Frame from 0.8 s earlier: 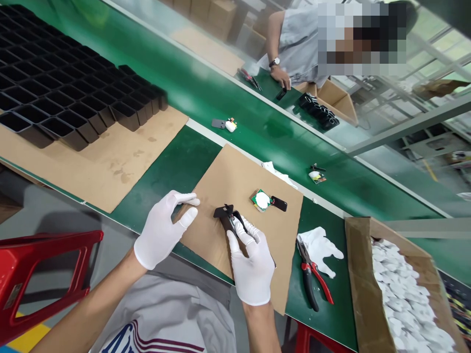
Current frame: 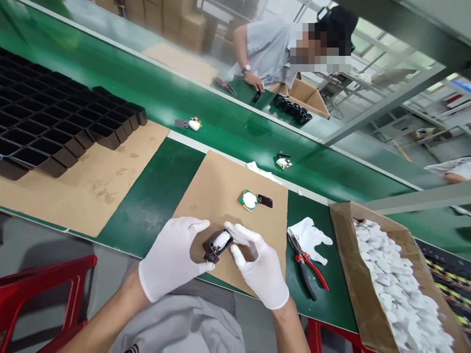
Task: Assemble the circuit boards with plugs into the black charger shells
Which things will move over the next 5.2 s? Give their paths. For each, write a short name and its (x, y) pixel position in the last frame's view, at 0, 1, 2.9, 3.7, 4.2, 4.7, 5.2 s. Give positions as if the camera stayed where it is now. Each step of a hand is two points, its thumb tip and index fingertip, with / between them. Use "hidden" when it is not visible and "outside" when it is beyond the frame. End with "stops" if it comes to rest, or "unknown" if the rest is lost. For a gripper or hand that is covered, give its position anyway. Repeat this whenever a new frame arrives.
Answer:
black charger shell with board and plug: (218, 244) (210, 243) (209, 256) (213, 262) (213, 255) (210, 239) (209, 181)
black tweezers: hidden (255, 242) (249, 273) (251, 276) (264, 276) (247, 254) (236, 240)
left hand: (207, 260)/(209, 227) (205, 241)/(212, 230) (187, 269)/(182, 232) (182, 272)/(177, 234) (191, 260)/(194, 247) (204, 250)/(204, 229) (186, 147)/(184, 138)
right hand: (232, 245)/(232, 229) (228, 249)/(221, 234) (244, 258)/(234, 256) (238, 269)/(236, 255) (252, 259)/(243, 256) (222, 243)/(218, 229) (221, 190)/(214, 181)

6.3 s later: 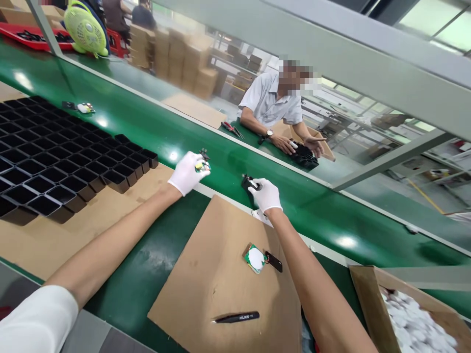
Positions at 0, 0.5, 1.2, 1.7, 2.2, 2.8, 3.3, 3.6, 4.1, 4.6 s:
black charger shell with board and plug: (249, 185) (233, 198) stops
green circuit board with plug: (201, 165) (248, 245) (242, 256) (243, 256) (251, 260) (248, 292) (262, 305) (248, 310) (253, 347) (229, 342)
black charger shell: hidden hidden hidden (125, 191) (190, 284) (195, 314) (205, 316) (196, 311) (210, 332) (207, 330)
row of three black charger shells: hidden hidden hidden (138, 169) (204, 250) stops
left hand: (207, 172)/(204, 161) (251, 251)/(257, 258) (130, 164)/(131, 154) (124, 192)/(135, 170) (194, 282)/(210, 243) (187, 327)/(198, 281) (207, 330)/(205, 294) (208, 304)/(186, 319) (231, 332)/(191, 341) (221, 326)/(195, 336)
right hand: (249, 178)/(253, 177) (239, 263)/(248, 237) (233, 277)/(240, 256) (235, 277)/(241, 256) (247, 279)/(250, 264) (237, 322)/(242, 274) (255, 326)/(246, 271) (250, 349)/(241, 285) outside/(247, 310) outside/(230, 312)

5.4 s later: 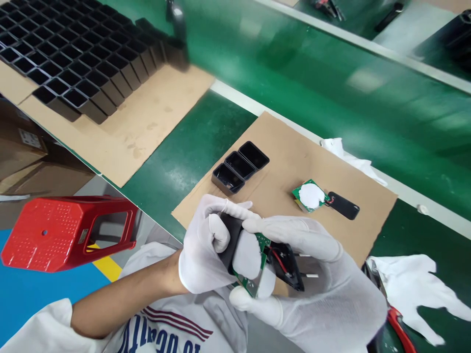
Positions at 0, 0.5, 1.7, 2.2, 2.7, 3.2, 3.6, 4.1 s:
green circuit board with plug: (250, 257) (250, 252) (259, 269) (247, 257) (244, 255) (243, 253) (244, 253) (248, 257)
black charger shell: (230, 241) (230, 239) (234, 251) (229, 245) stops
left hand: (245, 242)/(220, 246) (253, 246)/(214, 249) (258, 284)/(260, 228) (256, 285)/(258, 221) (253, 279)/(255, 220) (254, 277)/(254, 220) (254, 274)/(255, 220) (257, 287)/(256, 223)
right hand: (231, 273)/(252, 229) (233, 265)/(251, 226) (241, 291)/(268, 238) (230, 281)/(253, 230) (227, 283)/(251, 230) (228, 278)/(250, 227) (230, 274)/(249, 224) (233, 277)/(254, 228)

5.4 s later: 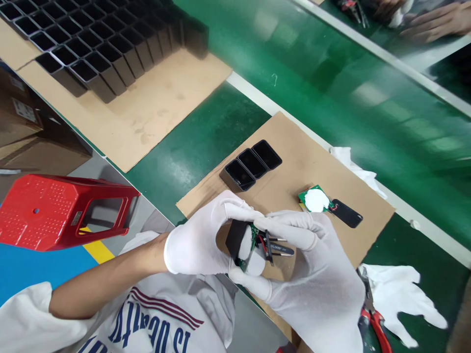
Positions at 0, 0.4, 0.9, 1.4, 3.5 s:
green circuit board with plug: (249, 245) (280, 271) (256, 255) (251, 250) (256, 253)
black charger shell: (235, 240) (245, 246) (237, 242) stops
left hand: (254, 275)/(263, 224) (274, 298)/(265, 244) (264, 298)/(269, 226) (256, 288)/(265, 225) (259, 279)/(261, 247)
right hand: (234, 251)/(253, 219) (262, 286)/(298, 241) (235, 279)/(268, 229) (237, 269)/(264, 228) (240, 269)/(271, 229)

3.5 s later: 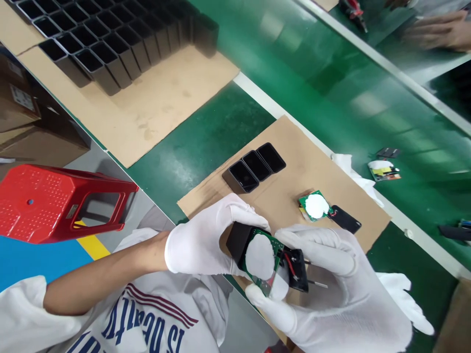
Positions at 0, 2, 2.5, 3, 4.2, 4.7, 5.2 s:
green circuit board with plug: (261, 258) (255, 254) (251, 263) (226, 270) (351, 307) (346, 302) (341, 297)
black charger shell: (238, 242) (246, 248) (242, 261) (213, 265) (337, 306) outside (399, 345)
green circuit board with plug: (460, 233) (460, 233) (460, 233) (460, 233) hidden (335, 144) (307, 173)
left hand: (261, 283)/(265, 250) (265, 286)/(272, 238) (262, 320)/(273, 239) (229, 283)/(231, 239) (368, 137)/(367, 122) (325, 153)/(329, 144) (318, 176)/(320, 160)
right hand: (243, 272)/(278, 235) (266, 250)/(281, 226) (281, 268)/(325, 247) (219, 288)/(225, 281) (347, 329)/(359, 314) outside/(424, 326) outside

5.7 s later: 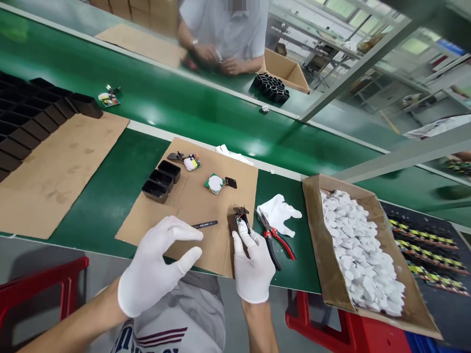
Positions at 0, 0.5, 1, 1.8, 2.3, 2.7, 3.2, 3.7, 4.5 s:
green circuit board with plug: (241, 222) (242, 222) (241, 222) (241, 225) (239, 222) (240, 223) (241, 225) (242, 227) (269, 153)
black charger shell: (238, 226) (238, 225) (237, 224) (237, 226) (235, 224) (268, 232) (267, 233) (238, 229) (264, 156)
left hand: (196, 244)/(203, 238) (202, 241)/(204, 232) (201, 242)/(203, 231) (202, 243)/(203, 232) (203, 242)/(203, 232) (202, 244)/(202, 234) (201, 241)/(201, 231) (200, 241)/(201, 231) (193, 233)/(199, 226)
right hand: (238, 234)/(239, 224) (239, 231)/(243, 221) (240, 231)/(243, 220) (237, 234)/(246, 229) (236, 231)/(238, 219) (265, 233)/(268, 217) (263, 236)/(271, 229) (238, 233)/(247, 219) (263, 155)/(274, 147)

